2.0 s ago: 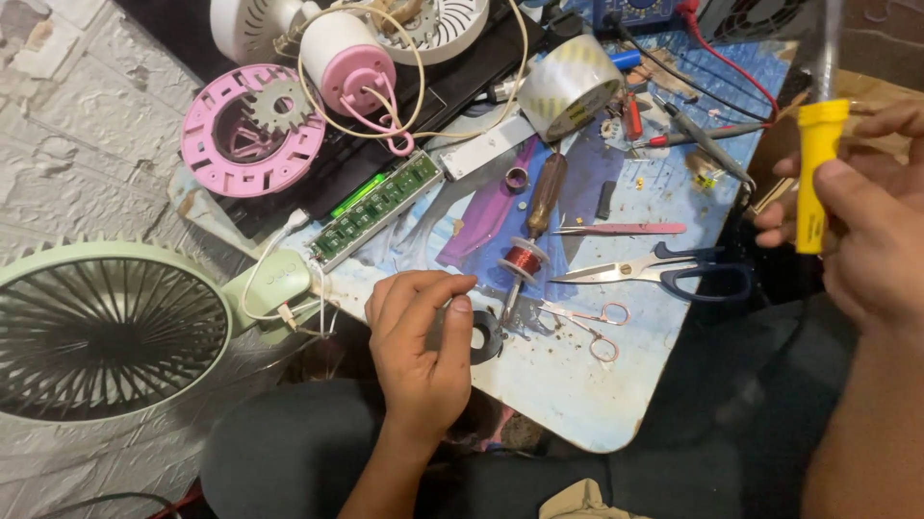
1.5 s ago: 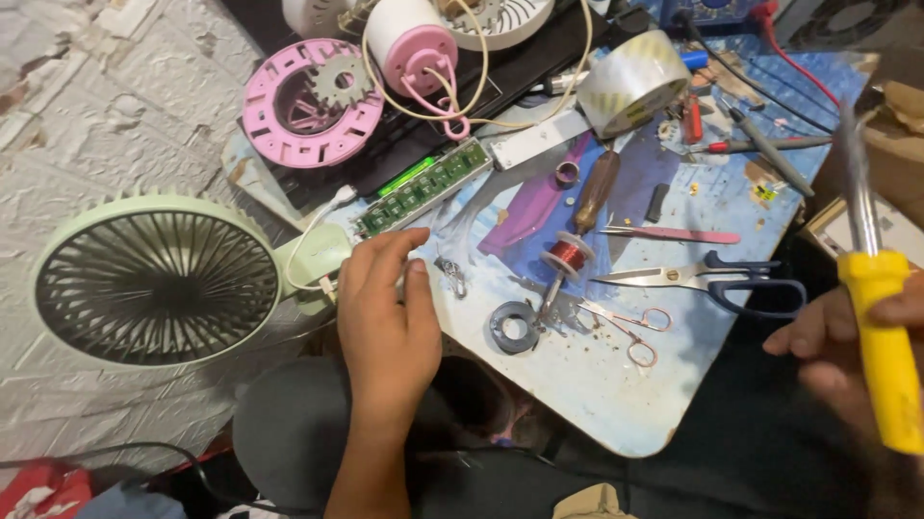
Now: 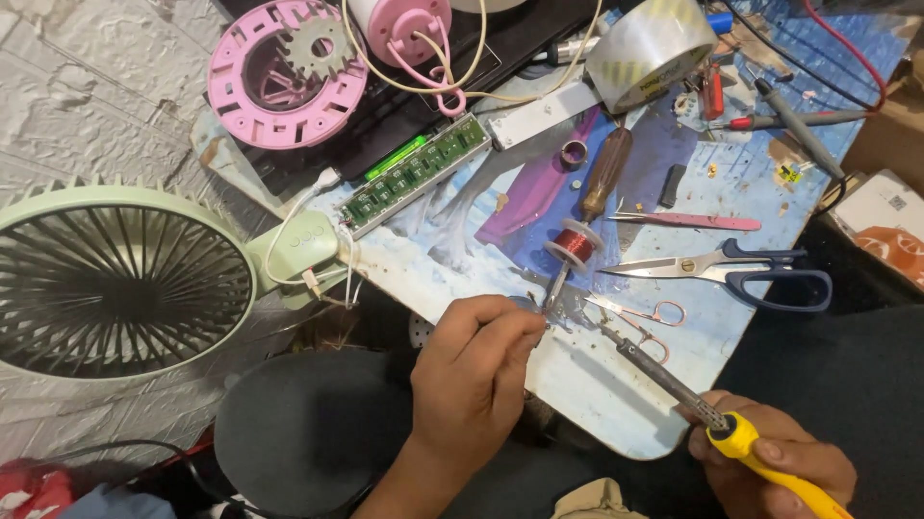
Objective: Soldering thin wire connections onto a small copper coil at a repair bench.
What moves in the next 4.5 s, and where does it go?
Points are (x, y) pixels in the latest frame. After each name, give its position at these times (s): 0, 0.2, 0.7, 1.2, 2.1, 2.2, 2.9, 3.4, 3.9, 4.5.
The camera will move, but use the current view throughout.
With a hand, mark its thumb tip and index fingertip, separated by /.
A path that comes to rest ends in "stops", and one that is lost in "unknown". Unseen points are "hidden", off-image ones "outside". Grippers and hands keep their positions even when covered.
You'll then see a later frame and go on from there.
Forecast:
yellow-handled soldering iron: (729, 432) (716, 437) (706, 440) (688, 436) stops
left hand: (528, 335)/(538, 317) (539, 333)/(549, 318) (535, 337)/(551, 332) (539, 328)/(552, 320) (546, 313)/(557, 307) (545, 314)/(555, 308) (548, 327)/(554, 314) (547, 323)/(558, 313) stops
right hand: (763, 454)/(729, 441) (754, 486)/(727, 464) (737, 480)/(714, 466) (714, 475)/(693, 460) (706, 471)/(688, 454) (710, 474)/(691, 456) (711, 479)/(689, 457) stops

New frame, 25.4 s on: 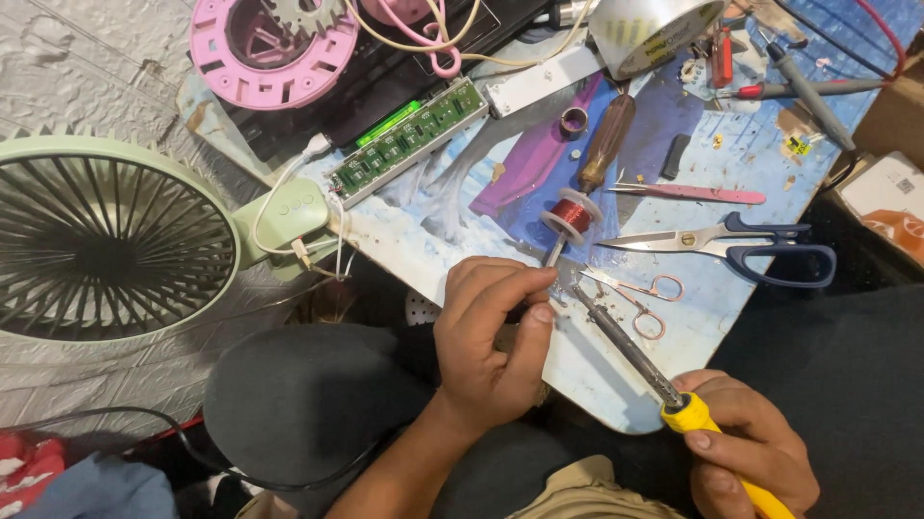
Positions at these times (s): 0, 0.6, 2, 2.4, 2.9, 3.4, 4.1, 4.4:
left hand: (540, 307)/(551, 279) (532, 300)/(549, 279) (455, 272)/(455, 234) (447, 235)/(463, 210) (468, 240)/(479, 219) (562, 306)/(550, 279) (552, 290)/(560, 293) (552, 290)/(563, 294)

